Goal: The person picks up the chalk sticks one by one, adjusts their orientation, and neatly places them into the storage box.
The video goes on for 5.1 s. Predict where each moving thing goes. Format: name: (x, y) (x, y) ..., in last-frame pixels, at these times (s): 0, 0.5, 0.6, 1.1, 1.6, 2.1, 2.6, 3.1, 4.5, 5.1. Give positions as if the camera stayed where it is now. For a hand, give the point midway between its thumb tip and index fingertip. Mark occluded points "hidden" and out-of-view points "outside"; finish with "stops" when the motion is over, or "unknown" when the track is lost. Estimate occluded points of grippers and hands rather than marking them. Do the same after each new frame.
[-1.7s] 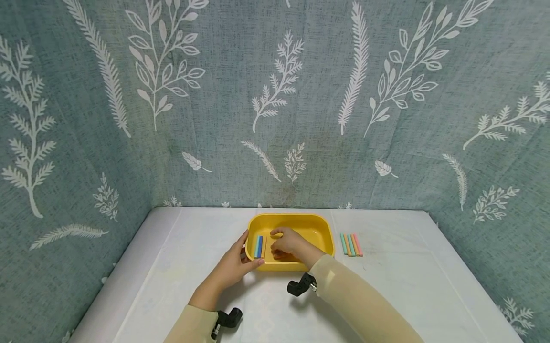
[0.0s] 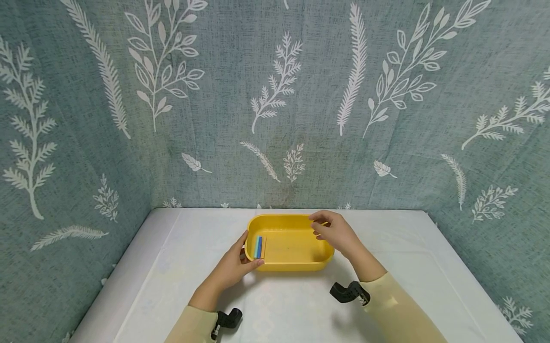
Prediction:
pink chalk stick: (357, 245) (357, 245) (357, 245) (357, 245) (357, 245) (357, 245) (357, 244) (358, 243) (353, 229) (331, 224)
right hand: (302, 222) (323, 221) (327, 222) (341, 227) (347, 233) (349, 236) (348, 239) (348, 240) (343, 222) (323, 217)

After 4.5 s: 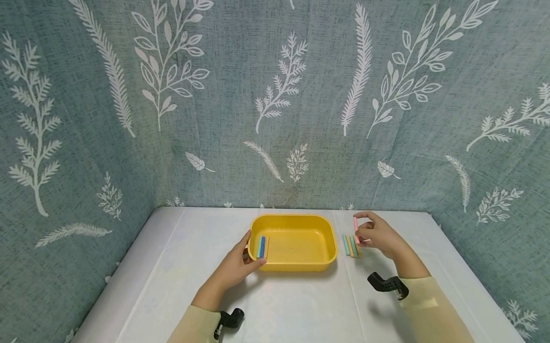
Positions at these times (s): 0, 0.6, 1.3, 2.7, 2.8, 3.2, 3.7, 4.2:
pink chalk stick: (357, 230) (335, 224) (306, 225) (276, 242) (276, 243) (274, 245) (270, 247) (270, 247)
right hand: (346, 223) (326, 218) (297, 218) (267, 238) (267, 239) (265, 240) (266, 240) (270, 237)

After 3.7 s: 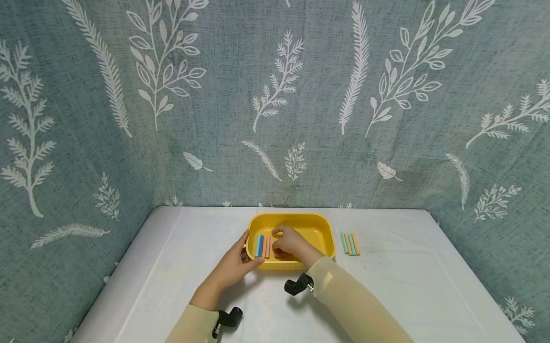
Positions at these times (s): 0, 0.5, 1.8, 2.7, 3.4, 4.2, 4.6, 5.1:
right hand: (264, 239) (268, 236) (315, 215) (346, 222) (349, 231) (346, 235) stops

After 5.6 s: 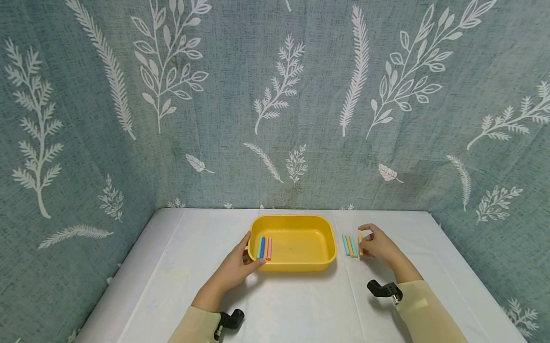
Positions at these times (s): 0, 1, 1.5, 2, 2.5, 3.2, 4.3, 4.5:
orange chalk stick: (361, 242) (343, 229) (322, 226) (303, 228) (288, 236) (280, 243) (273, 248) (273, 248)
right hand: (350, 235) (334, 223) (313, 219) (295, 223) (281, 230) (271, 238) stops

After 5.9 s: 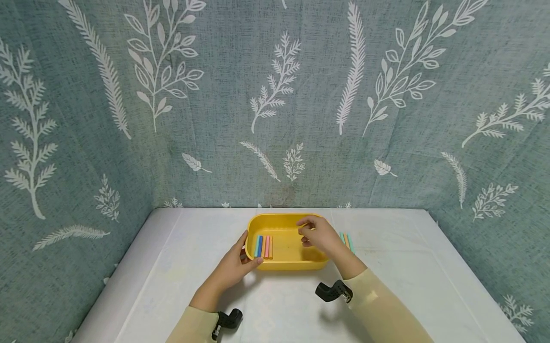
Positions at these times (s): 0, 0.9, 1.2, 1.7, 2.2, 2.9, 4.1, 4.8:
mint green chalk stick: (352, 243) (352, 243) (352, 243) (352, 243) (352, 243) (350, 243) (358, 237) (351, 228)
right hand: (290, 227) (322, 225) (335, 227) (343, 233) (342, 237) (341, 240) (348, 232) (341, 223)

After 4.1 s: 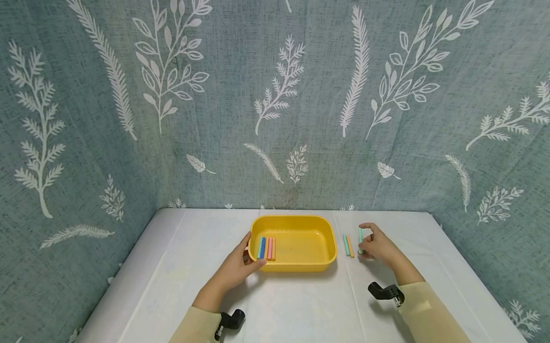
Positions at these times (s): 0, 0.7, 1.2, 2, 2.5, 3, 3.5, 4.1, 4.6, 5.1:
mint green chalk stick: (361, 239) (354, 230) (334, 227) (300, 234) (289, 241) (283, 244) (281, 246) (279, 249) stops
right hand: (351, 234) (344, 225) (325, 221) (291, 228) (280, 236) (275, 240) (272, 243) (273, 241) (271, 240) (277, 233)

